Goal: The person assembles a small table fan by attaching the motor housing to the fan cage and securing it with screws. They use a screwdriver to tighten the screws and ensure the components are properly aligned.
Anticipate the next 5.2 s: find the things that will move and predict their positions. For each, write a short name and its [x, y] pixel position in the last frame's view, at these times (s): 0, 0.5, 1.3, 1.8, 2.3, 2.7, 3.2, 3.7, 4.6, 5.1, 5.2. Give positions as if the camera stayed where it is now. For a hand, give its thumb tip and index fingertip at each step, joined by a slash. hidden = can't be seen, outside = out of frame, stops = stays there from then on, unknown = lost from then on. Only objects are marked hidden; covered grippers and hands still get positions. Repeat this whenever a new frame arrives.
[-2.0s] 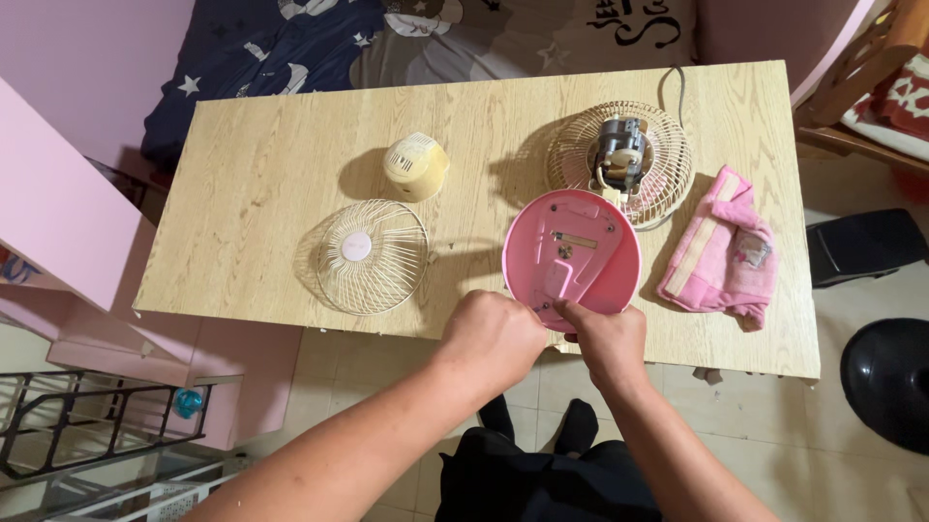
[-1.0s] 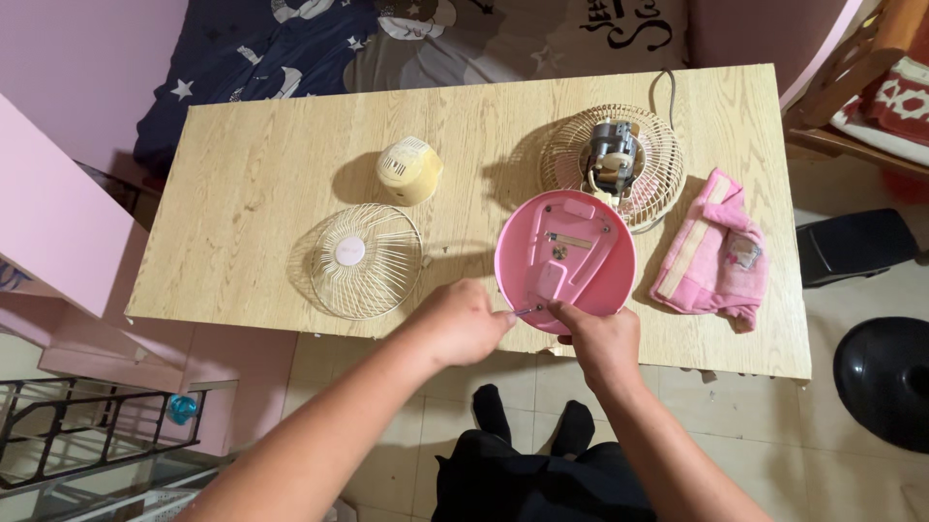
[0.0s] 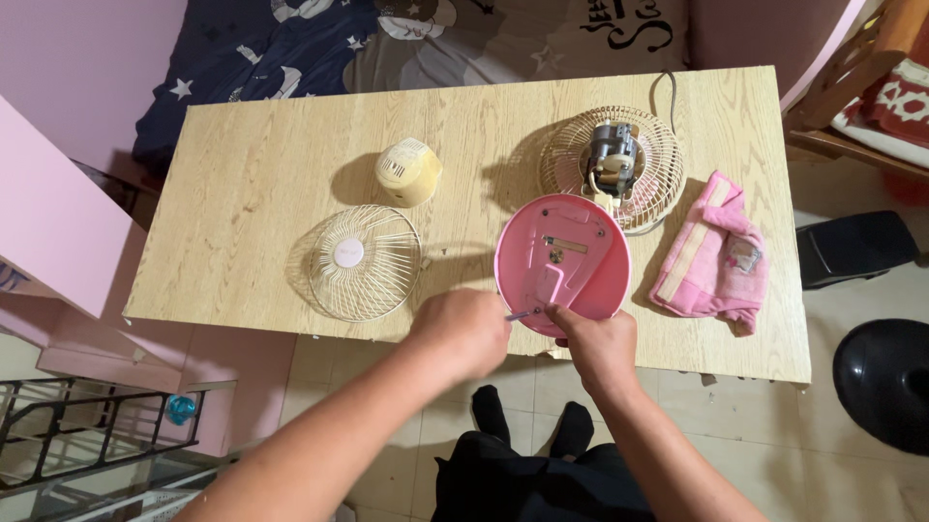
left hand: [492, 328]/[487, 334] [508, 314]/[486, 339] [509, 319]/[478, 336] [518, 325]/[502, 329] [503, 344]/[501, 335] [512, 318]/[489, 351] [527, 325]/[502, 330] [508, 348]/[504, 348] [499, 343]/[495, 342] [500, 336]/[495, 338] [502, 349]/[499, 344]

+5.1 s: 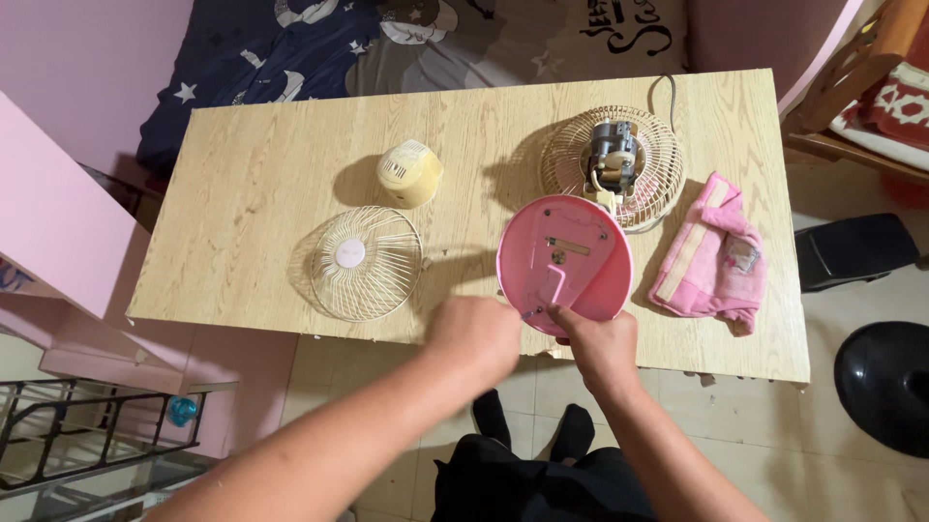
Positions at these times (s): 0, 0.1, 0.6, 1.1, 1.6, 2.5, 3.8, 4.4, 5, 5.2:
pink and cream table fan: [598, 202] [598, 201] [596, 201] [596, 204] [596, 201] [598, 202] [616, 213] [625, 218] [612, 218] [602, 215]
purple-handled screwdriver: [527, 315] [527, 316] [517, 318] [515, 318] [522, 316] [523, 316] [477, 284] [474, 275] [467, 268] [466, 273]
left hand: [499, 337]/[493, 339] [501, 350]/[498, 345] [509, 330]/[492, 338] [513, 322]/[492, 348] [495, 348]/[485, 347] [521, 317]/[492, 340] [473, 306]/[470, 296] [473, 302]/[471, 291] [478, 289]/[470, 272] [504, 269]/[487, 247]
right hand: [556, 305]/[562, 301] [554, 307]/[560, 304] [552, 308]/[559, 306] [554, 306]/[557, 300] [553, 305]/[560, 303] [559, 305]/[568, 297] [596, 337]/[605, 332] [601, 344]/[609, 338] [607, 333]/[640, 307] [642, 310]/[668, 280]

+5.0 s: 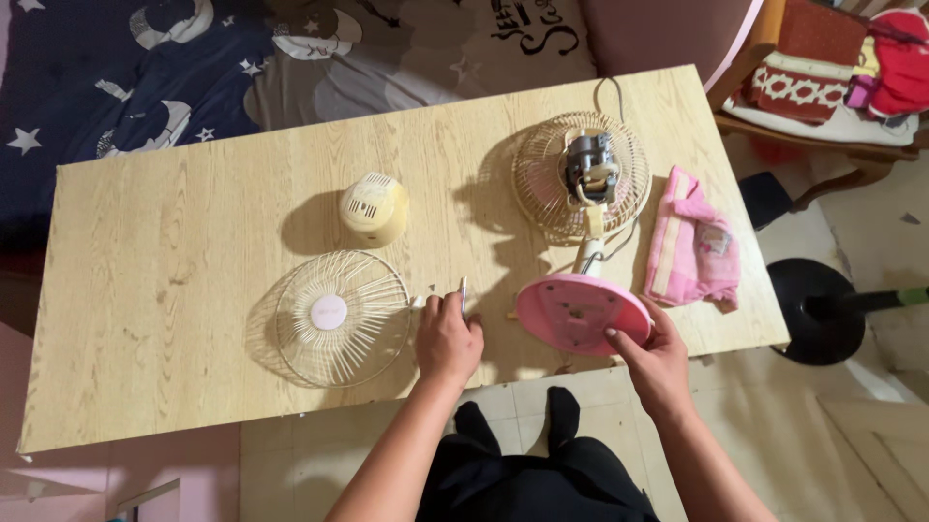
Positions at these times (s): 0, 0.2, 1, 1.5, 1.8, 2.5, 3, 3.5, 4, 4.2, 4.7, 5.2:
pink and cream table fan: [592, 220] [589, 220] [571, 230] [566, 232] [564, 231] [567, 244] [576, 248] [585, 253] [603, 242] [607, 238] [622, 215] [630, 195]
purple-handled screwdriver: [463, 299] [462, 305] [459, 332] stops
left hand: [476, 316]/[462, 300] [511, 294]/[486, 274] [603, 256]/[564, 250] [571, 246]/[538, 231] [569, 238]/[546, 227] [565, 259]/[561, 250] [570, 270]/[571, 262] [571, 276]/[574, 266] [608, 290]/[593, 247] [599, 304]/[593, 260] [596, 274]/[577, 250] [592, 254]/[580, 228]
right hand: [613, 332]/[632, 299] [651, 307]/[659, 272] [622, 228]/[608, 245] [610, 229]/[602, 237] [613, 229]/[605, 241] [655, 202]/[634, 218] [659, 184]/[647, 186] [651, 197]/[659, 185] [675, 192]/[677, 184] [686, 188]/[689, 177] [706, 172]/[715, 155] [708, 176]/[724, 155]

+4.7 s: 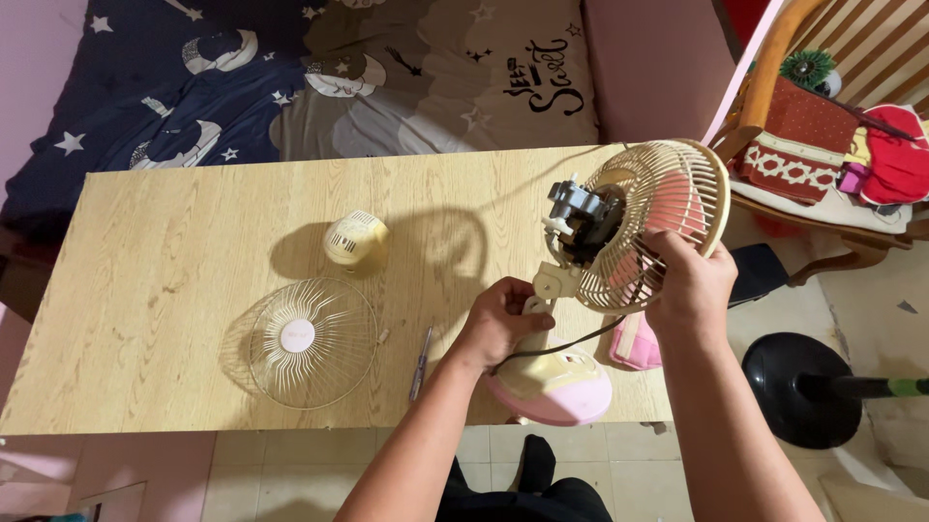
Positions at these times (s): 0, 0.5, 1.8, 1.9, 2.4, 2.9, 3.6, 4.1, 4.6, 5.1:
pink and cream table fan: [578, 265] [585, 247] [558, 254] [559, 255] [563, 255] [566, 255] [576, 266] stops
left hand: [553, 320]/[540, 294] [552, 300]/[545, 274] [525, 301]/[519, 280] [523, 303]/[517, 279] [522, 298]/[519, 278] [522, 295]/[517, 275] [530, 297]/[523, 282] [533, 296]/[529, 285] [518, 286]/[524, 281] [534, 299]/[534, 285]
right hand: [656, 233]/[664, 217] [654, 236]/[669, 218] [600, 276]/[606, 263] [602, 277]/[607, 262] [625, 281]/[619, 265] [612, 293]/[608, 264] [630, 324]/[623, 305] [627, 328]/[620, 309] [612, 335]/[608, 326] [611, 332]/[607, 317]

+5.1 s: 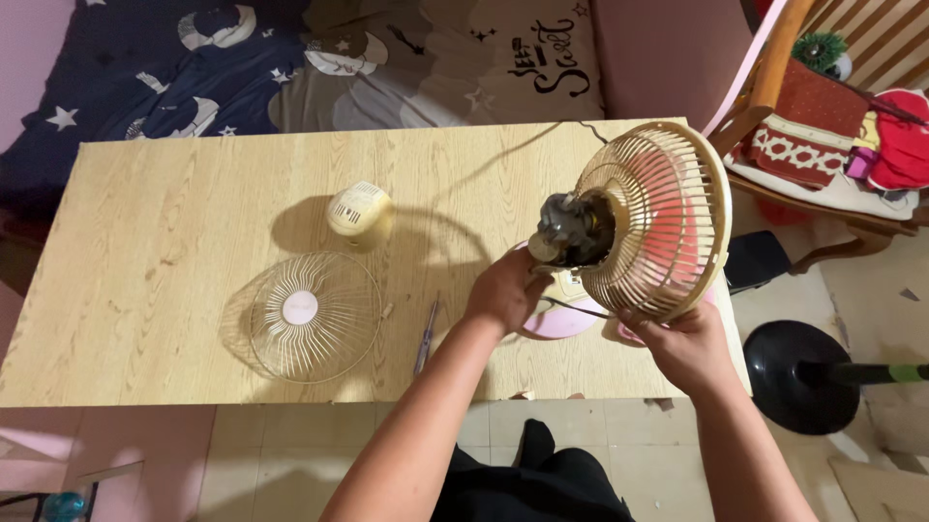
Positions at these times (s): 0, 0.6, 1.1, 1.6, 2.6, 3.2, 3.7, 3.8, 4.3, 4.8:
cream plastic motor cover: [359, 213] [359, 213] [359, 213] [359, 213] [359, 213] [359, 213] [359, 213] [359, 213] [377, 208] [380, 217]
left hand: [550, 279]/[550, 266] [490, 283]/[486, 265] [485, 343]/[488, 337] [547, 310]/[548, 300] [544, 298]/[544, 269] [547, 301]/[545, 293] [499, 325]/[499, 320] [498, 329]/[498, 323] [379, 239]/[385, 193] [383, 251]/[379, 200]

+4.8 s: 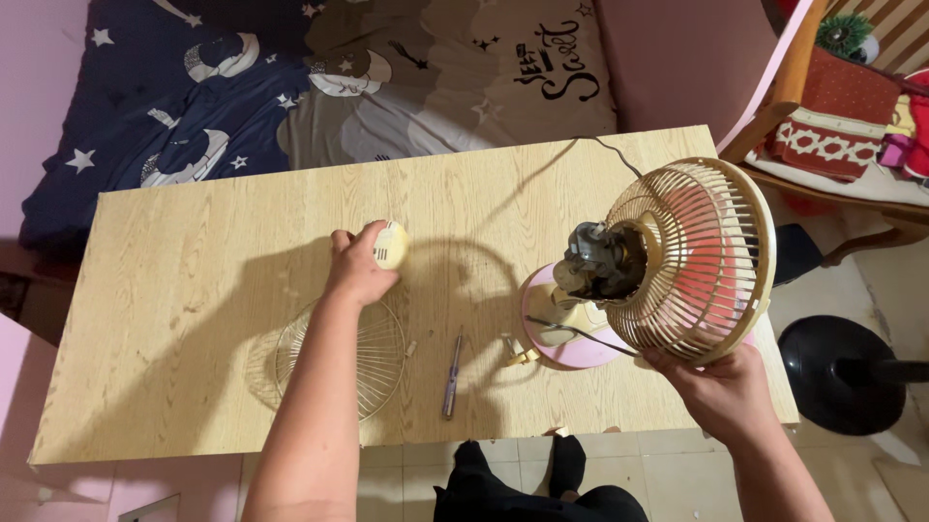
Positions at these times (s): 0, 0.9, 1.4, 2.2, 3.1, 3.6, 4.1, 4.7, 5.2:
cream plastic motor cover: [383, 245] [580, 240] [573, 243] [504, 277] [575, 265] [577, 264] [576, 266] stops
left hand: [389, 277]/[382, 223] [580, 187]/[529, 169] [614, 234]/[539, 159] [507, 301]/[458, 220] [578, 284]/[536, 202] [585, 287]/[548, 206] [564, 273]/[548, 209] [574, 262]/[563, 232] [576, 261]/[563, 225]
right hand: [652, 349]/[648, 335] [642, 344]/[638, 329] [638, 347]/[636, 334] [643, 342]/[644, 333] [637, 342]/[634, 328] [636, 343]/[634, 328] [639, 341]/[635, 328] [650, 331]/[654, 311] [686, 281]/[680, 261]

